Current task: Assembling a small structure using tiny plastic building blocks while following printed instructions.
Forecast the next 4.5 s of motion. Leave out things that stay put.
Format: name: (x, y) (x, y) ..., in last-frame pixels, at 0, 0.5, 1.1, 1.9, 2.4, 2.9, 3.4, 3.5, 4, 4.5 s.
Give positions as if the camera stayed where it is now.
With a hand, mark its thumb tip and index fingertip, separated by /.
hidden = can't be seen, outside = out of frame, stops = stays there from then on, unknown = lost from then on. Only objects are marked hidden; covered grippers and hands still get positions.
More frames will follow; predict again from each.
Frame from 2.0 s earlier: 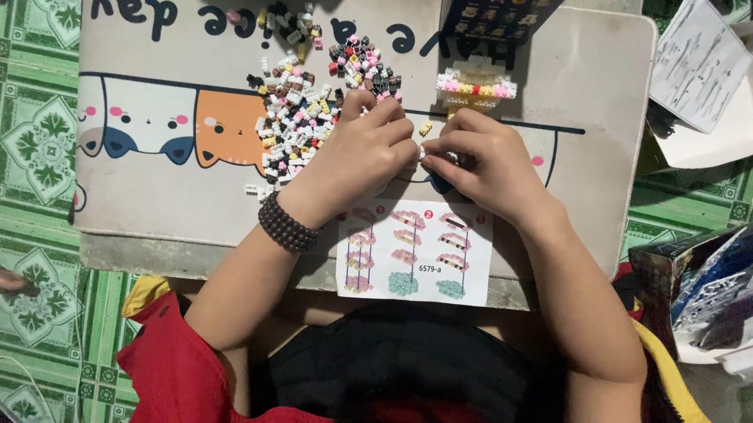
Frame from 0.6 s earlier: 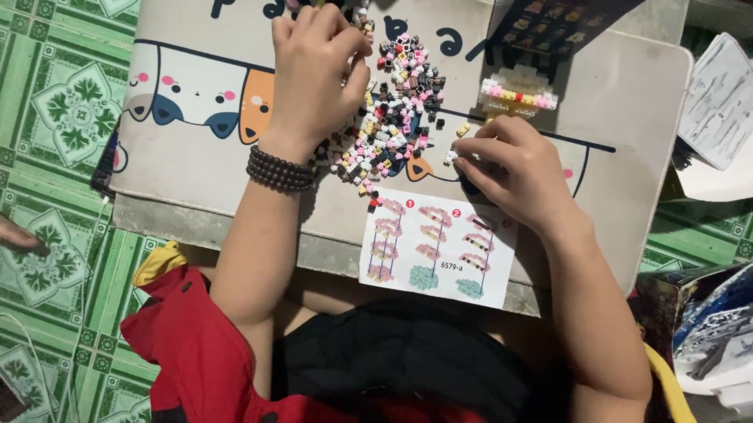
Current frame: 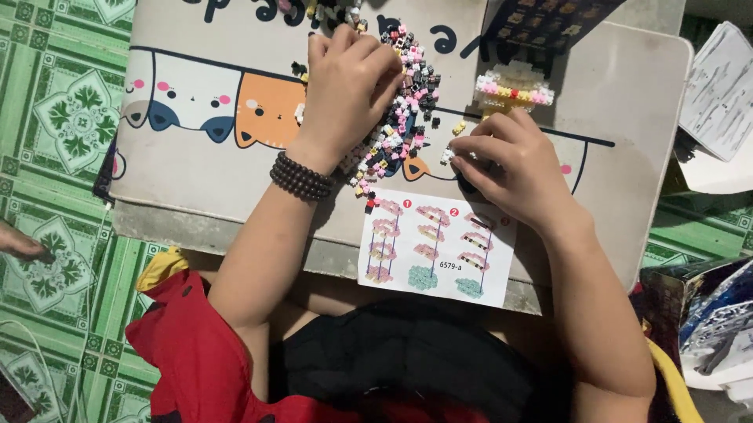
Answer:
left hand: (403, 72)/(394, 67) (440, 151)/(441, 144) (446, 159)/(436, 150) (446, 163)/(432, 155) (453, 163)/(439, 155) (424, 161)/(426, 162) (368, 74)/(360, 76) (374, 84)/(361, 81) (445, 151)/(437, 145) (444, 150)/(437, 139)
right hand: (454, 159)/(453, 145) (463, 156)/(457, 144) (460, 158)/(457, 144) (456, 158)/(455, 146) (456, 157)/(457, 147) (465, 161)/(454, 147) (468, 166)/(455, 140) (468, 165)/(456, 142) (464, 162)/(463, 148) (462, 162)/(456, 144)

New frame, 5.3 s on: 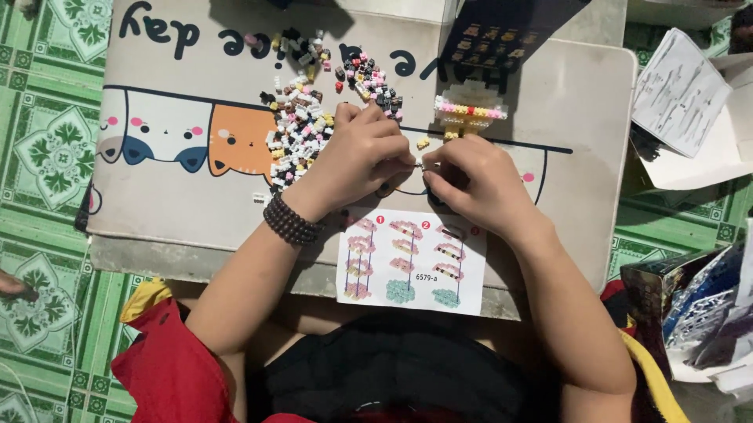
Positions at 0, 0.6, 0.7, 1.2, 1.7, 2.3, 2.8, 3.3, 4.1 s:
left hand: (414, 167)/(406, 163) (415, 163)/(409, 164) (411, 166)/(408, 163) (388, 138)/(392, 143) (346, 95)/(348, 98) (341, 99)/(351, 95) (364, 80)/(358, 80) (417, 137)/(415, 139) (432, 171)/(427, 159)
right hand: (428, 177)/(426, 162) (431, 174)/(427, 161) (430, 174)/(426, 161) (432, 174)/(424, 157) (450, 165)/(441, 143) (433, 170)/(430, 153) (466, 151)/(455, 145) (438, 164)/(441, 135) (449, 171)/(450, 165)

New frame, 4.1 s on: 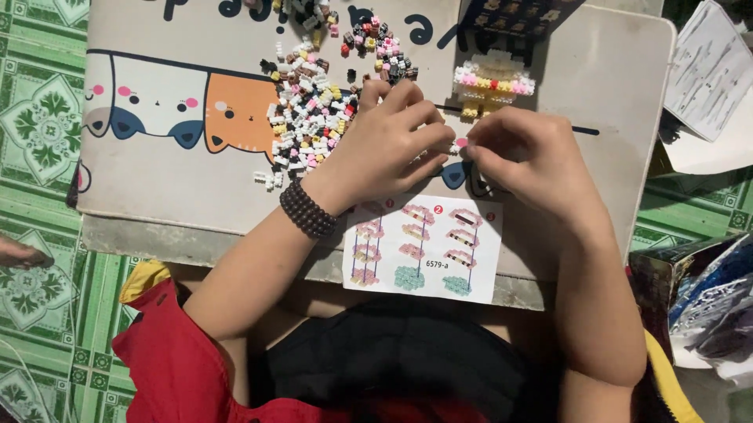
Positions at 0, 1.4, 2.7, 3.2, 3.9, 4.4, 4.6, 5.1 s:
white block assembly: (453, 148) (453, 153) (457, 156) (457, 155) (458, 155) (419, 152) (412, 152) (408, 151)
left hand: (449, 152)/(443, 139) (455, 150)/(445, 145) (453, 152)/(443, 149) (452, 152)/(444, 148) (443, 158)/(441, 160) (320, 54)/(335, 48) (292, 58)/(309, 65) (326, 82)/(323, 73)
right hand: (467, 153)/(469, 146) (464, 165)/(463, 149) (464, 166)/(464, 152) (464, 167)/(465, 153) (464, 167)/(463, 153) (447, 168)/(453, 164) (439, 182)/(453, 170) (444, 178)/(426, 172)

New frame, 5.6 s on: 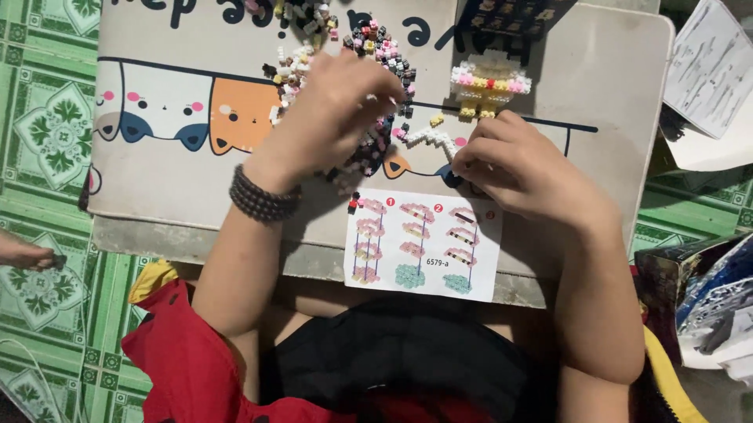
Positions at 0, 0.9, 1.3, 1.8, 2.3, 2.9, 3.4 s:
white block assembly: (428, 137) (445, 133) (431, 176) (422, 175) stops
left hand: (387, 102)/(396, 105) (426, 180)/(429, 172) (419, 177)/(408, 163) (414, 178)/(403, 159) (413, 172)/(408, 160) (417, 176)/(408, 163) (422, 168)/(414, 163)
right hand: (463, 176)/(458, 172) (450, 185)/(444, 176) (438, 188)/(436, 176) (429, 189)/(432, 173) (424, 188)/(430, 168) (428, 186)/(432, 176) (428, 185)/(433, 175)

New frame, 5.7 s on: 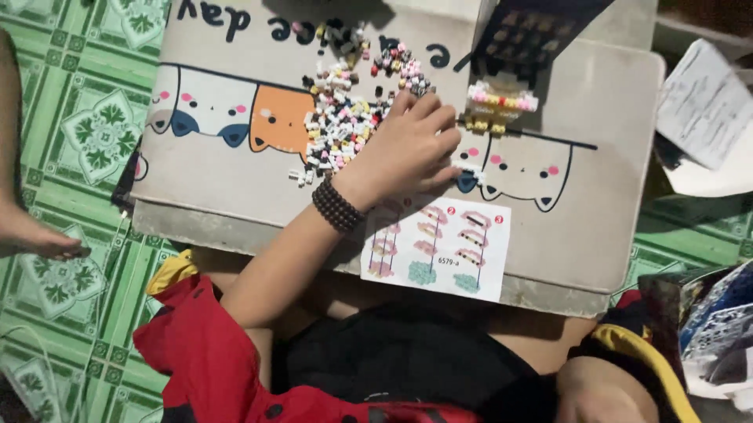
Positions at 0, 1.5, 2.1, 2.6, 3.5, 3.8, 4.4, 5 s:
white block assembly: (471, 172) (441, 161) (454, 161) (454, 161) (447, 159) (446, 159) (445, 158) (467, 167)
left hand: (459, 168)/(444, 144) (333, 81)/(342, 89) (385, 86)/(382, 89) (510, 152)/(531, 101) (427, 118)/(445, 112) (411, 123)/(424, 115) (425, 135)/(429, 126) (463, 167)/(455, 159)

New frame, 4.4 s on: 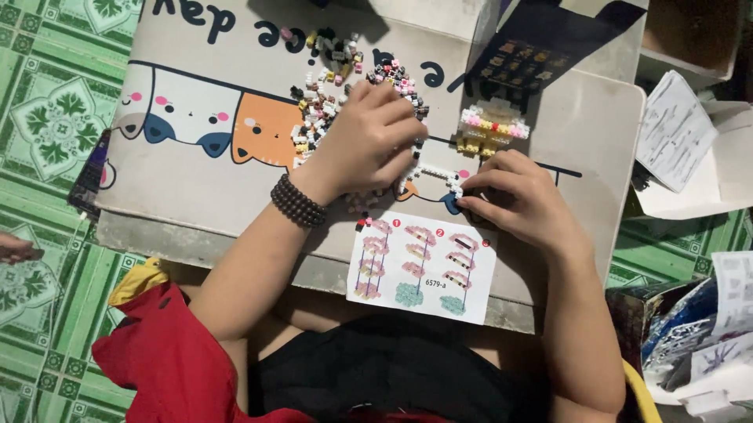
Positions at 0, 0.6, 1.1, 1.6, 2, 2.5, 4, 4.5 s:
white block assembly: (434, 173) (456, 182) (453, 186) (452, 187) (453, 186) (452, 184) (439, 174) (433, 173)
left hand: (415, 150)/(419, 141) (451, 182)/(443, 175) (453, 183)/(449, 175) (453, 182)/(447, 177) (449, 183)/(444, 178) (447, 183)/(442, 177) (426, 145)/(426, 159) (347, 141)/(364, 141)

